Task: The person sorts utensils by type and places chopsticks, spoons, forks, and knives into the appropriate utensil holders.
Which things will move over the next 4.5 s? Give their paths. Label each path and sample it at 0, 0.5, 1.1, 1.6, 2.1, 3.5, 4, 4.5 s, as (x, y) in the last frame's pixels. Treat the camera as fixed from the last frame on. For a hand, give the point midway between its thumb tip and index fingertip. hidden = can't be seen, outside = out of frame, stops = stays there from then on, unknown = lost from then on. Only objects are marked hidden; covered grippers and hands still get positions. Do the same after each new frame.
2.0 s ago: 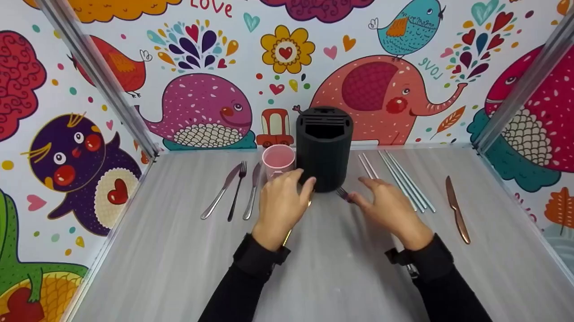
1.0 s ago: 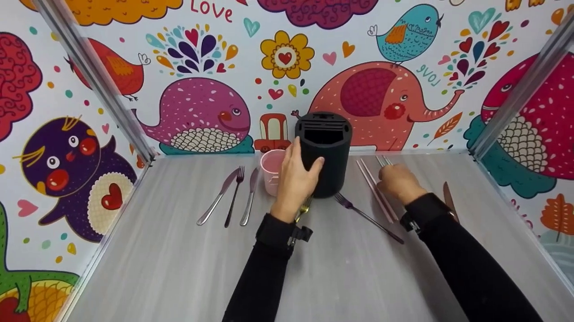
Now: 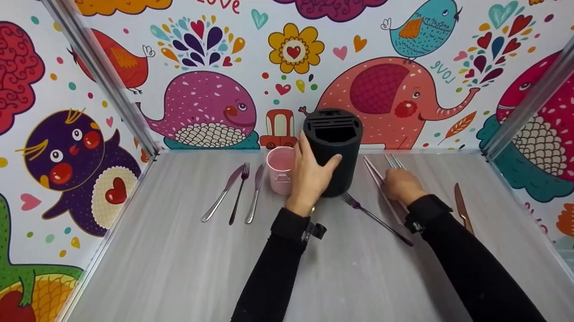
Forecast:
pink chopstick: (385, 185) (388, 168) (394, 127) (402, 97) (387, 88) (357, 130) stops
right hand: (388, 190) (388, 182) (389, 136) (396, 99) (380, 93) (359, 132) (357, 136) (369, 138)

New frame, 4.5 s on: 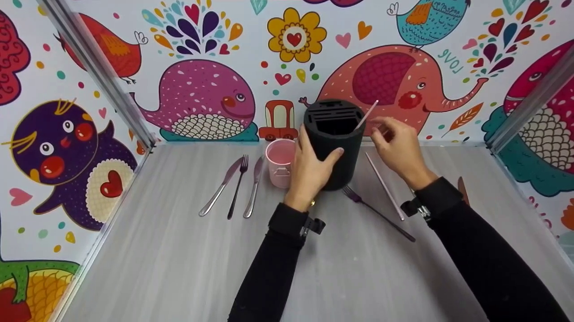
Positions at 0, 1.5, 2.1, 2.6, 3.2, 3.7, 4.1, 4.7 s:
pink chopstick: (385, 186) (385, 185) (384, 183) (380, 167) (383, 143) (389, 121) (399, 106) (391, 99)
right hand: (372, 131) (378, 184) (378, 182) (373, 165) (381, 145) (388, 122) (401, 103) (386, 102)

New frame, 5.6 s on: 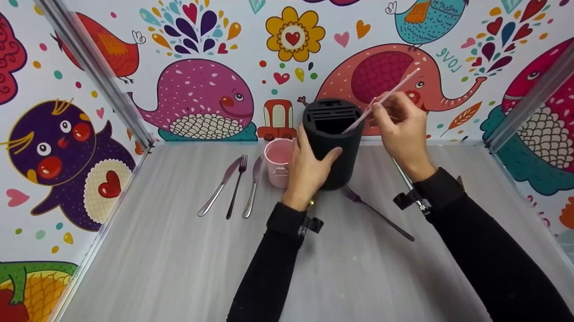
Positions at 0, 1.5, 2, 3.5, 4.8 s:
pink chopstick: (373, 107) (357, 122) stops
right hand: (373, 107) (358, 128) (366, 131) (414, 150) (419, 181)

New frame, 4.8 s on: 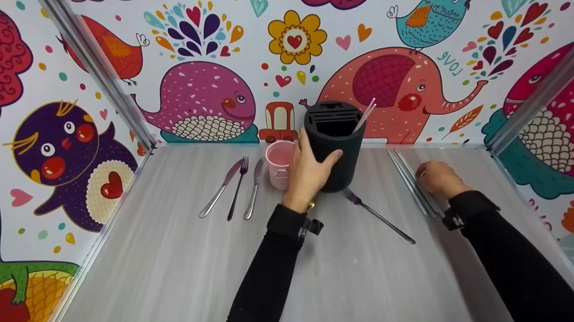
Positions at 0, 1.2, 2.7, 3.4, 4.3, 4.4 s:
blue chopstick: (421, 182) (420, 153) (407, 112) (394, 110) (361, 125) (361, 125)
right hand: (420, 184) (419, 155) (399, 118) (387, 116) (360, 133) (360, 133)

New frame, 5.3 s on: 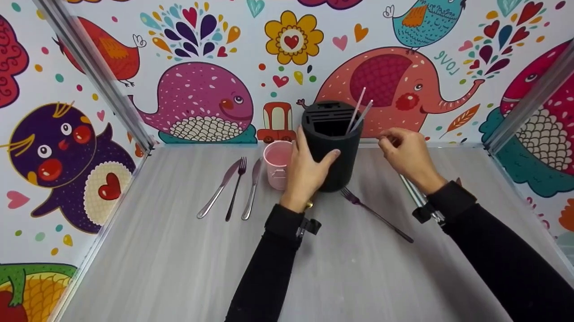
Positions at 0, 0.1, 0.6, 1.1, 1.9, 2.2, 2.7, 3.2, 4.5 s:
pale green chopstick: (414, 180) (414, 180) (414, 180) (415, 179) (411, 179) (410, 179) (406, 166) (379, 160) (374, 123)
right hand: (379, 142) (384, 144) (401, 160) (405, 178) (408, 180) (408, 181) (401, 166) (377, 161) (371, 127)

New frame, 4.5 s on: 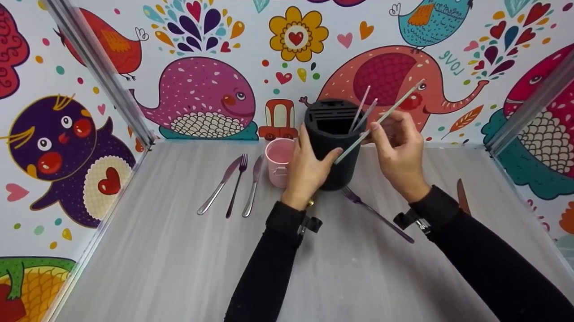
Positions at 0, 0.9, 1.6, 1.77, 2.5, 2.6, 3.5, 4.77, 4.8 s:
pale green chopstick: (378, 122) (378, 107) (343, 125) (342, 127) (335, 129) (335, 129) (346, 131) stops
copper knife: (465, 204) (465, 204) (465, 204) (465, 204) (465, 204) (465, 204) (465, 204) (468, 216) (468, 216)
right hand: (375, 126) (369, 116) (338, 131) (338, 135) (333, 136) (333, 135) (368, 148) (466, 215) (468, 217)

